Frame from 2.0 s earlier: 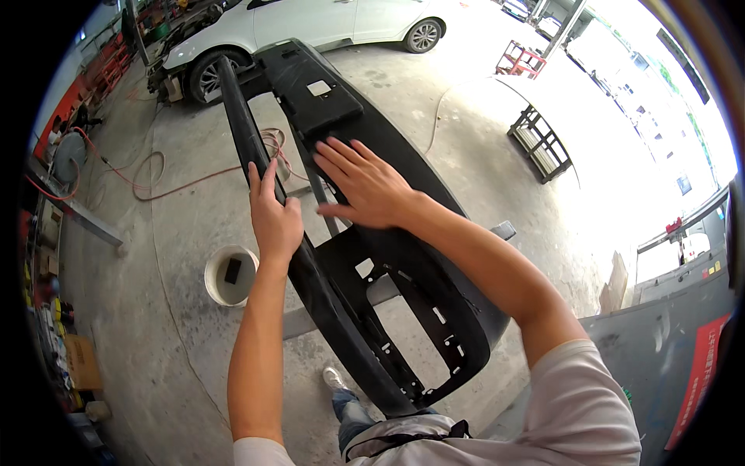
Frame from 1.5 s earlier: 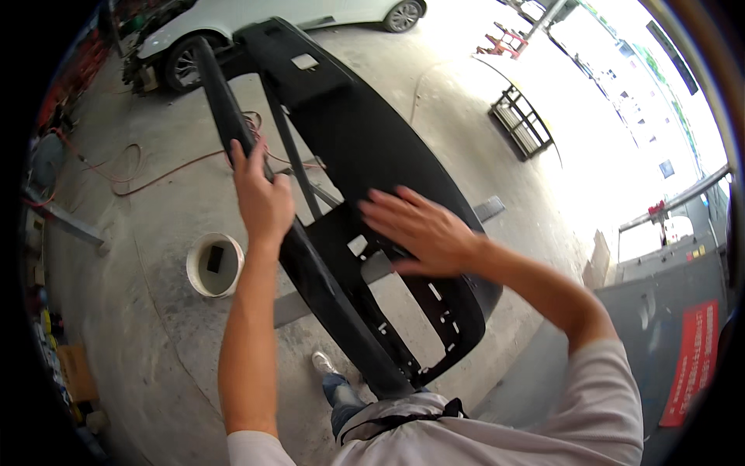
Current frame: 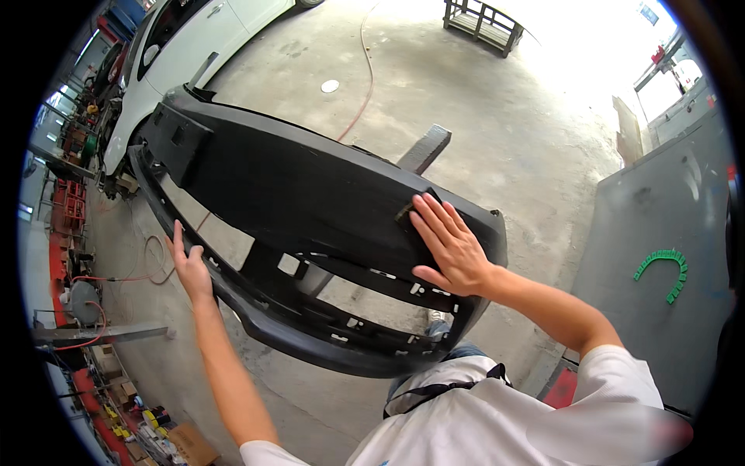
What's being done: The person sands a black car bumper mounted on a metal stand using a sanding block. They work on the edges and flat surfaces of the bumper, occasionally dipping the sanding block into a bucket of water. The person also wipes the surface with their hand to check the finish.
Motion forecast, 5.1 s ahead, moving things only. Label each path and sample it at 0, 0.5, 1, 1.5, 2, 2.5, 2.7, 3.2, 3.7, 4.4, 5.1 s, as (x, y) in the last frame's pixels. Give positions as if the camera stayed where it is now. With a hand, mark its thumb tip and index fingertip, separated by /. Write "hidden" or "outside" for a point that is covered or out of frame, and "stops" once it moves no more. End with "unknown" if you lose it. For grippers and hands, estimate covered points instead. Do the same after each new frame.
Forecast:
black sandpaper sheet: (419, 212) (306, 177) (220, 154) (188, 171) (188, 183) (228, 77) (228, 103) (232, 173) (298, 146) (495, 247) (511, 146)
left hand: (191, 249)/(174, 221) (200, 250)/(181, 222) (211, 242)/(193, 218) (216, 241)/(196, 216) (215, 246)/(194, 219) (214, 246)/(195, 219) (210, 250)/(192, 222) (205, 244)/(190, 220) (198, 237)/(184, 215) (243, 223)/(218, 238) (247, 240)/(222, 254)
right hand: (403, 267)/(404, 207) (223, 183)/(223, 138) (224, 179)/(217, 167) (195, 179)/(182, 161) (196, 187)/(185, 169) (236, 88)/(228, 80) (238, 218)/(221, 170) (259, 229)/(235, 184) (306, 197)/(296, 150) (513, 258)/(500, 246) (513, 154)/(504, 147)

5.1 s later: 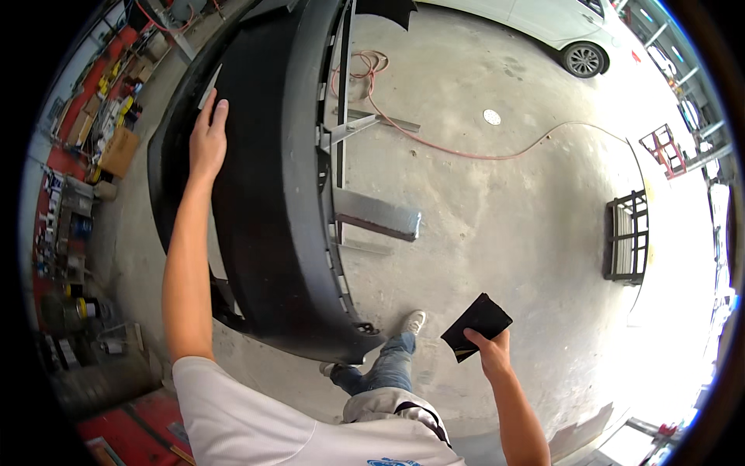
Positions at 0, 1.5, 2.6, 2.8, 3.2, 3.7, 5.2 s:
black sandpaper sheet: (476, 325) (289, 82) (321, 22) (321, 7) (316, 11) (319, 3) outside
left hand: (220, 101)/(212, 90) (217, 112)/(194, 135) (209, 128)/(191, 145) (210, 110)/(191, 147) (211, 102)/(190, 143) (202, 113)/(189, 146) (192, 122)/(186, 151)
right hand: (467, 331)/(472, 318) (315, 91)/(298, 73) (327, 40)/(319, 21) (329, 39)/(318, 22) (331, 22)/(322, 5) (334, 14)/outside outside

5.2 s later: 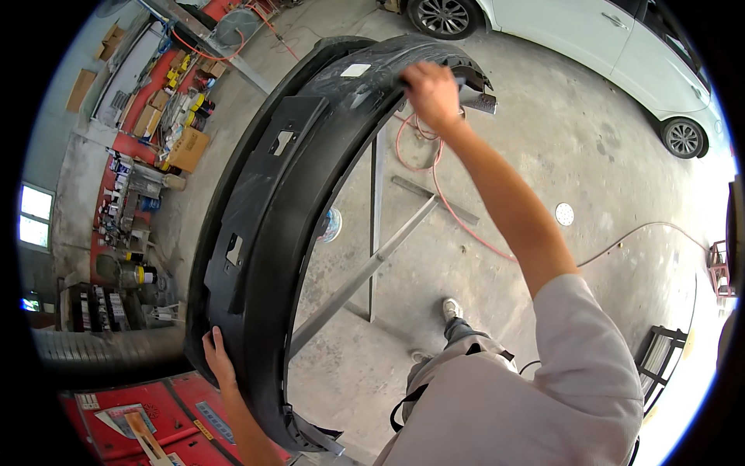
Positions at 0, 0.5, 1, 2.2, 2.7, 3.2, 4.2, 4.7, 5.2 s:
black sandpaper sheet: (410, 84) (344, 208) (312, 341) (325, 352) (287, 317) (289, 330) (302, 275) (332, 152) (323, 186)
left hand: (210, 332)/(214, 333) (216, 321)/(215, 324) (220, 313)/(215, 321) (224, 311)/(216, 317) (240, 389)/(232, 380) (240, 388)/(232, 381) (224, 321)/(214, 312) (222, 328)/(212, 319) (219, 314)/(215, 313)
right hand: (402, 87)/(403, 80) (322, 241)/(320, 235) (295, 380)/(293, 374) (322, 361)/(320, 349) (298, 319)/(280, 314) (293, 338)/(288, 329) (303, 260)/(268, 253) (339, 158)/(311, 118) (324, 198)/(316, 155)

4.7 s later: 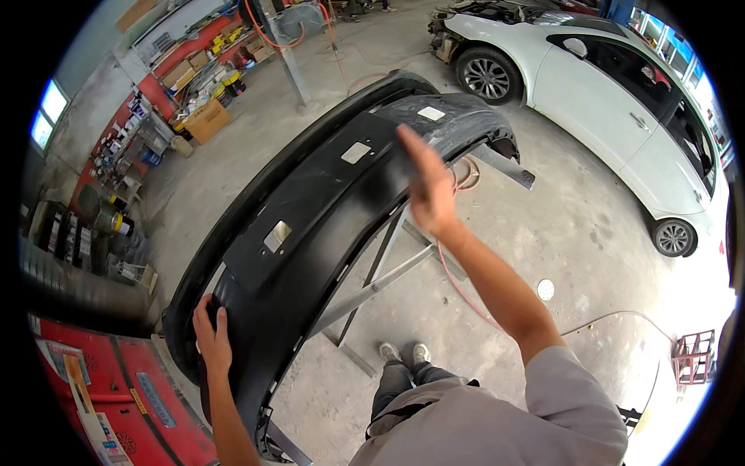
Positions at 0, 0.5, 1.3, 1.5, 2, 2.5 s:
black sandpaper sheet: (404, 178) (372, 205) (353, 257) (447, 142) (423, 154) (415, 156)
left hand: (218, 310)/(208, 296) (218, 294)/(211, 292) (207, 298)/(204, 294) (205, 302)/(202, 297) (210, 301)/(206, 297) (225, 295)/(216, 293)
right hand: (406, 186)/(398, 142) (368, 217)/(376, 174) (372, 255)/(353, 222) (440, 166)/(447, 131) (434, 168)/(419, 135) (422, 169)/(411, 139)

